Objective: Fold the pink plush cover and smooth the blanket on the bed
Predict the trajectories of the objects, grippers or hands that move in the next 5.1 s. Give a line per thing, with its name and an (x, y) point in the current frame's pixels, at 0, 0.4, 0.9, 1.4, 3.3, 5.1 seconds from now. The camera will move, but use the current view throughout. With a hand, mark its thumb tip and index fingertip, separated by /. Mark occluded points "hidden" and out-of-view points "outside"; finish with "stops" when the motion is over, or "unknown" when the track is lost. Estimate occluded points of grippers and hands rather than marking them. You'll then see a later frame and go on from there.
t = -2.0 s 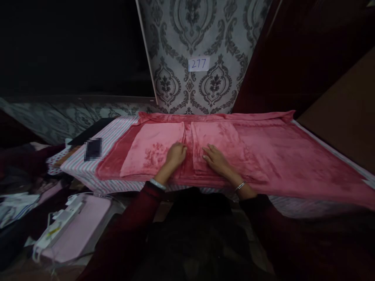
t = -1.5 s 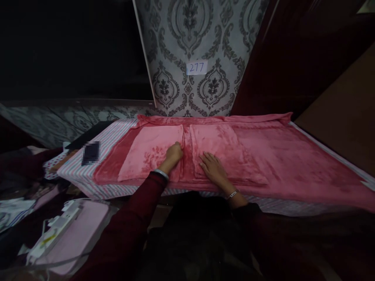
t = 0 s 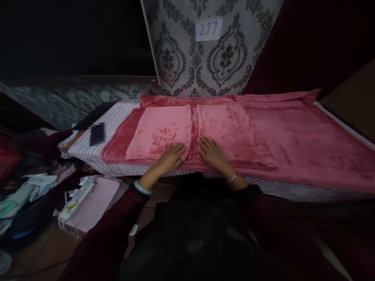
left hand: (183, 159)/(188, 148) (188, 158)/(191, 148) (183, 146)/(184, 138) (186, 153)/(187, 142) (137, 151)/(133, 143) unknown
right hand: (198, 149)/(196, 141) (198, 149)/(196, 141) (197, 141)/(191, 137) (190, 114)/(187, 107) (186, 140)/(186, 127) (185, 142)/(185, 130)

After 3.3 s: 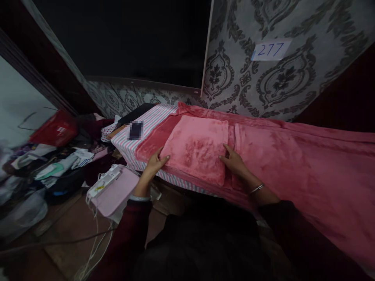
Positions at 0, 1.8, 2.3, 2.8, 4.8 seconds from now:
right hand: (217, 157)/(219, 143) (216, 158)/(217, 145) (214, 158)/(217, 143) (214, 158)/(215, 143) (208, 160)/(214, 144)

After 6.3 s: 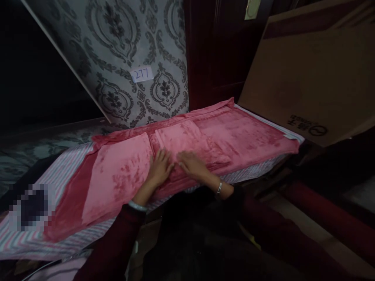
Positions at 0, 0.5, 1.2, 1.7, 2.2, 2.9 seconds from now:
left hand: (172, 163)/(170, 152) (180, 175)/(180, 164) (178, 180)/(178, 173) (183, 149)/(175, 140) (181, 153)/(173, 147) (175, 138)/(167, 135)
right hand: (177, 164)/(175, 156) (193, 166)/(190, 158) (207, 159)/(201, 154) (195, 140)/(196, 132) (194, 141)/(194, 135) (185, 135)/(184, 132)

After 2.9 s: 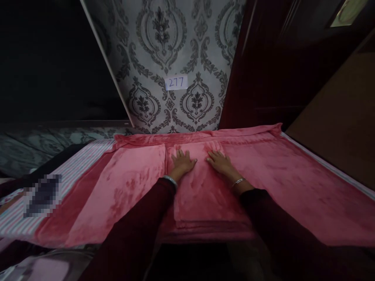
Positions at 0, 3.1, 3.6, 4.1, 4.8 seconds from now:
pink plush cover: (168, 183) (136, 187) (123, 191) (177, 192) (177, 193)
right hand: (208, 156)/(207, 151) (159, 182)/(161, 182) (145, 203)/(149, 194) (223, 156)/(219, 160) (213, 188)/(214, 180)

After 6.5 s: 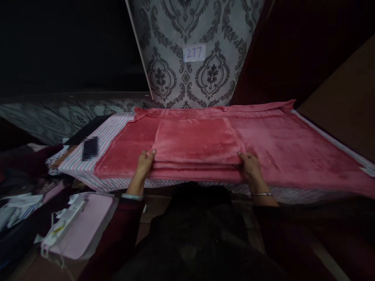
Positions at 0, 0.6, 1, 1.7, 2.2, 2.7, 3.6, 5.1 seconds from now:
left hand: (157, 148)/(152, 156) (157, 155)/(156, 154) (158, 154)/(156, 155) (157, 153)/(156, 155) (157, 153)/(156, 157) (158, 153)/(156, 156) (161, 161)/(158, 158) (190, 130)/(187, 123)
right hand: (237, 150)/(239, 152) (236, 148)/(237, 154) (237, 149)/(237, 151) (230, 141)/(231, 139) (229, 137)/(228, 135) (237, 150)/(243, 158) (236, 156)/(238, 153) (197, 129)/(196, 124)

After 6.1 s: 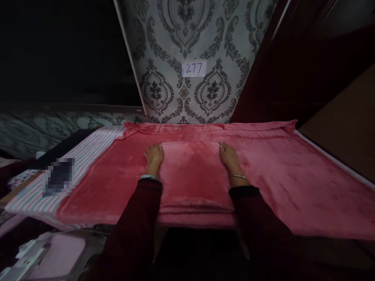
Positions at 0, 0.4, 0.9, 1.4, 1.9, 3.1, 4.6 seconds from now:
pink plush cover: (193, 174) (191, 173) (189, 172) (183, 174) (188, 174) (193, 173) (193, 173)
left hand: (160, 146)/(160, 145) (158, 145)/(158, 144) (194, 143)/(193, 137) (215, 154)/(212, 145) (163, 145)/(161, 144) (206, 185)/(199, 168) (187, 176)/(185, 163)
right hand: (221, 146)/(218, 144) (222, 146)/(218, 143) (221, 146)/(219, 143) (221, 147)/(218, 144) (220, 147)/(218, 144) (218, 170)/(214, 160) (236, 175)/(237, 164)

